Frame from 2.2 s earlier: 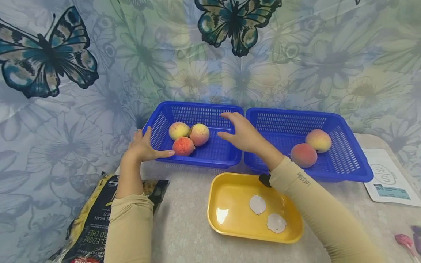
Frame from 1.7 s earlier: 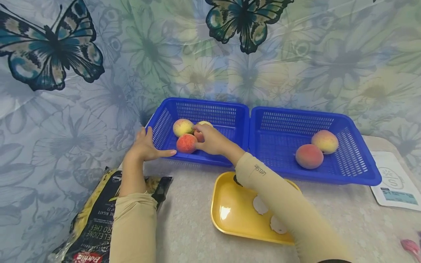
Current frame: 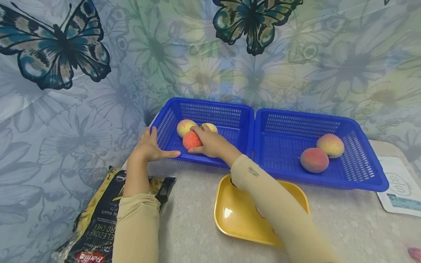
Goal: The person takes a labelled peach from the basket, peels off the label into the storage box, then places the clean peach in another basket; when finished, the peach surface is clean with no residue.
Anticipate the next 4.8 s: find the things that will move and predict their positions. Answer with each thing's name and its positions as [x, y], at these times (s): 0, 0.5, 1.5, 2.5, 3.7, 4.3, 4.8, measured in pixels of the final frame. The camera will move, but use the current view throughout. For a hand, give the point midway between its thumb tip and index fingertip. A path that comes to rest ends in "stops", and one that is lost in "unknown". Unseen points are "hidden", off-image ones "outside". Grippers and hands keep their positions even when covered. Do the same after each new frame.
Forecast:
red speckled peach: [191, 140] [210, 119] [240, 126] [260, 137] [262, 150] stops
round fruit label with white back: hidden hidden [231, 120] [254, 130] [260, 143] [254, 139] [249, 134]
right hand: [184, 139] [206, 117] [232, 124] [248, 137] [250, 150] [248, 153] [252, 153]

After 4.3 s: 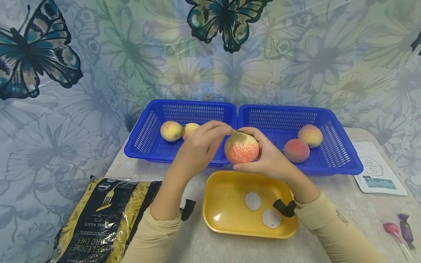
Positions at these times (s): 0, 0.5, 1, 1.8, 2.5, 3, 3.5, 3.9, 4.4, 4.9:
red speckled peach: [242, 148] [245, 149] [264, 142] [279, 145] [285, 146] [299, 147] [312, 150] [325, 149] [331, 148] [335, 149]
round fruit label with white back: [234, 135] [229, 130] [229, 137] [238, 149] [240, 154] [247, 176] [252, 215] [255, 222] stops
left hand: [224, 133] [216, 126] [218, 132] [231, 148] [237, 155] [244, 178] [249, 218] [251, 224] [251, 225] [256, 218]
right hand: [231, 149] [234, 149] [252, 142] [267, 144] [273, 145] [285, 147] [299, 147] [312, 147] [318, 146] [322, 146]

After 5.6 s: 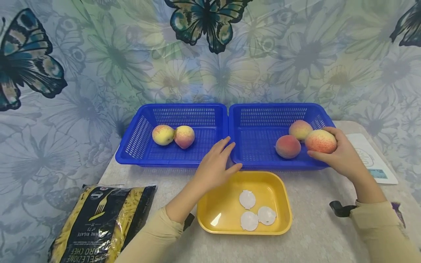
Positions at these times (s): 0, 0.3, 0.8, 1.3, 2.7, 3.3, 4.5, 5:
red speckled peach: [321, 142] [316, 144] [308, 150] stops
pink and yellow peach: [184, 137] [184, 137] [184, 137] [184, 137] [181, 136] [181, 137] [209, 141] [227, 150]
round fruit label with white back: hidden hidden hidden hidden hidden hidden [197, 134] [217, 143]
right hand: [311, 140] [306, 144] [302, 151] [299, 139] [175, 135] [174, 136] [199, 140] [219, 149]

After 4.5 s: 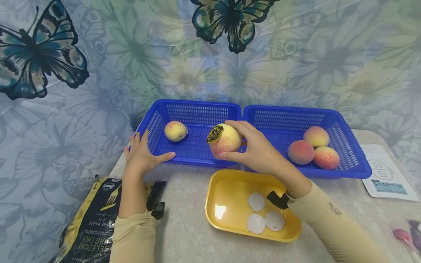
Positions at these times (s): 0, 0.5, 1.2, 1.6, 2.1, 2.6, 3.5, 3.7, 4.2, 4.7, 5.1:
pink and yellow peach: [225, 141] [243, 151] [251, 167] [252, 170] [262, 167] [279, 160] [291, 162] [294, 161] [306, 146] [297, 129] [286, 129]
round fruit label with white back: [215, 134] [234, 144] [243, 159] [238, 154] [235, 159] [239, 188] [241, 204] stops
left hand: [154, 140] [193, 141] [234, 166] [225, 158] [225, 160] [232, 189] [235, 204] [236, 206] [245, 180] [244, 152] [245, 152]
right hand: [216, 139] [235, 150] [244, 164] [246, 167] [255, 165] [273, 158] [284, 159] [288, 158] [298, 141] [289, 124] [281, 125]

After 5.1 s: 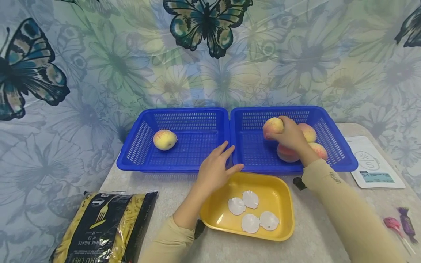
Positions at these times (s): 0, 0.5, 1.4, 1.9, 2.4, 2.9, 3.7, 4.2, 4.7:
pink and yellow peach: [273, 129] [270, 134] [272, 140] stops
mostly yellow peach: [165, 140] [165, 140] [165, 140] [165, 140] [165, 140] [163, 140] [169, 142] [166, 138] [211, 133]
left hand: [233, 155] [233, 156] [150, 144] [136, 153] stops
right hand: [267, 125] [266, 130] [211, 125] [176, 127] [161, 133] [157, 141] [161, 142] [155, 137] [207, 124]

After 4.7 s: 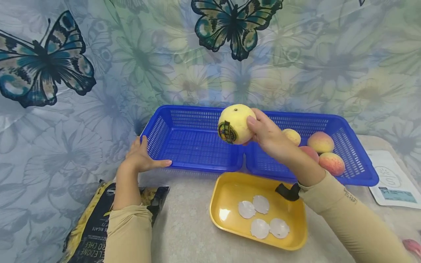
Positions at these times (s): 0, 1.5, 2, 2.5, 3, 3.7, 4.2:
mostly yellow peach: [237, 124] [272, 168] [272, 171] [274, 171] [297, 158] [298, 147] [277, 150]
round fruit label with white back: [227, 131] [263, 159] [263, 160] [250, 155] [239, 200] [236, 217] [239, 215]
left hand: [153, 148] [256, 163] [257, 168] [241, 154] [232, 196] [226, 212] [228, 211]
right hand: [235, 115] [260, 166] [257, 171] [263, 171] [285, 156] [288, 145] [267, 150]

